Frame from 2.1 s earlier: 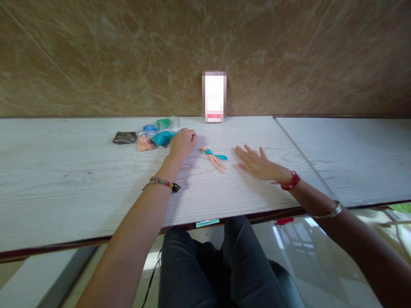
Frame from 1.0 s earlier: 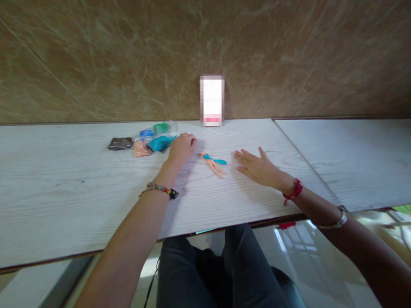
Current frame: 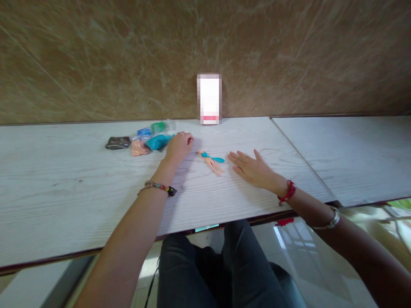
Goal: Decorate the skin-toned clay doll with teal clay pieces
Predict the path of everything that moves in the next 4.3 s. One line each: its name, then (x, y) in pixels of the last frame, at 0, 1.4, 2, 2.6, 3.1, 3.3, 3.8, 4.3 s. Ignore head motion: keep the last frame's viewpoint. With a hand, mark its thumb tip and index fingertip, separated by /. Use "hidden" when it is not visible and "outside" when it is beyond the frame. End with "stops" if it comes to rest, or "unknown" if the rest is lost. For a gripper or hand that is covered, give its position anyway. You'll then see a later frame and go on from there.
left hand: (190, 140)/(193, 142) (190, 141)/(193, 143) (192, 140)/(195, 140) (221, 159)/(224, 159) (227, 164)/(227, 163) (227, 164)/(227, 162) (230, 165)/(230, 162) (219, 150)/(218, 151)
right hand: (235, 169)/(227, 159) (237, 158)/(226, 155) (237, 159)/(230, 161) (238, 161)/(231, 163) (239, 159)/(230, 159) (241, 162)/(233, 163) (244, 160)/(232, 161) (242, 158)/(230, 162)

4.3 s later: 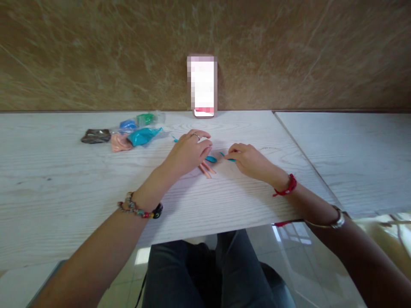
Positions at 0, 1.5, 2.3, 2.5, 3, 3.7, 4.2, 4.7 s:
left hand: (211, 148)/(210, 148) (216, 159)/(219, 157) (220, 163)/(223, 157) (220, 163)/(221, 156) (222, 166)/(225, 158) (223, 163)/(226, 158) (226, 165)/(228, 158) (225, 165)/(227, 159)

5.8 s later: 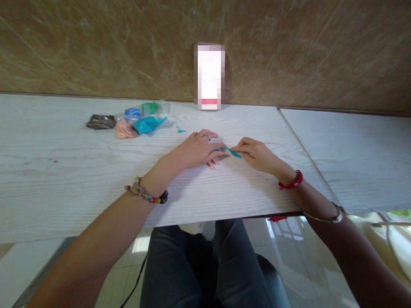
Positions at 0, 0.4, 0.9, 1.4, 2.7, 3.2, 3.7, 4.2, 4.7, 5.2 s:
left hand: (222, 154)/(224, 148) (221, 154)/(223, 149) (219, 152)/(220, 146) (227, 160)/(231, 152) (228, 161)/(230, 155) (228, 161)/(230, 152) (225, 161)/(228, 151) (226, 161)/(230, 151) (228, 162)/(233, 155) (228, 162)/(233, 155)
right hand: (242, 152)/(228, 152) (240, 154)/(225, 155) (245, 155)/(231, 157) (249, 156)/(233, 158) (249, 156)/(231, 158) (248, 156)/(231, 158) (245, 157)/(230, 158) (249, 153)/(232, 155) (252, 158)/(234, 157) (254, 159)/(237, 160)

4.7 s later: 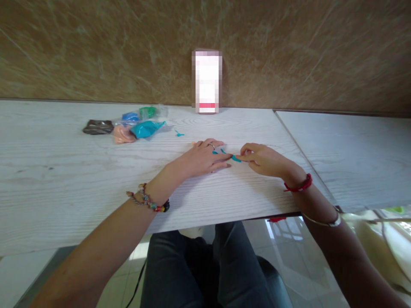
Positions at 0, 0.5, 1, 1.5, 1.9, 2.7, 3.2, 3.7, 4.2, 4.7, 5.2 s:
teal clay strip shaped into a petal: (234, 158) (234, 158) (231, 157) (232, 157) (232, 157) (234, 156) (221, 153) (220, 154) (221, 151) (222, 150) (216, 152)
left hand: (227, 165)/(232, 158) (227, 165)/(232, 158) (213, 146)/(215, 137) (206, 140)/(207, 137) (206, 141)/(207, 136) (207, 140)/(208, 137) (208, 137)/(213, 144) (207, 146)/(206, 150) (207, 147)/(205, 150) (205, 146)/(204, 148) (202, 148)/(202, 151)
right hand: (251, 160)/(233, 160) (253, 161)/(236, 163) (246, 159)/(229, 158) (231, 152)/(227, 152) (233, 157)/(232, 157) (234, 155)/(233, 156) (220, 152)/(224, 146) (219, 153)/(220, 148) (218, 148)/(217, 153) (216, 148)/(218, 153) (212, 148)/(211, 151)

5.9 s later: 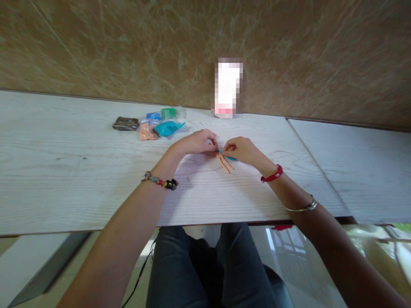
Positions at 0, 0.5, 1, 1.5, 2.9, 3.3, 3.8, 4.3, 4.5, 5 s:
right hand: (224, 153)/(223, 155) (225, 154)/(223, 155) (224, 154)/(221, 155) (225, 153)/(220, 154) (232, 161)/(234, 162) (234, 159)/(235, 163) (237, 157)/(235, 160) (234, 155)/(228, 159) stops

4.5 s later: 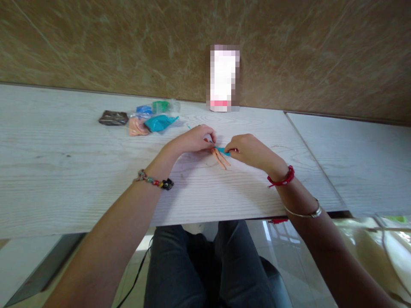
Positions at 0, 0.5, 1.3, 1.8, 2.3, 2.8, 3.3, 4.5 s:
left hand: (214, 146)/(214, 146) (213, 146)/(217, 150) (213, 145)/(218, 147) (208, 138)/(213, 140) (208, 137)/(211, 139) (199, 130)/(204, 133) (199, 132)/(202, 135) (187, 122)/(194, 122)
right hand: (231, 150)/(224, 155) (228, 149)/(224, 154) (229, 149)/(224, 154) (231, 145)/(220, 149) (236, 148)/(227, 152) (230, 152)/(225, 157) (219, 150)/(210, 152) (238, 138)/(228, 137)

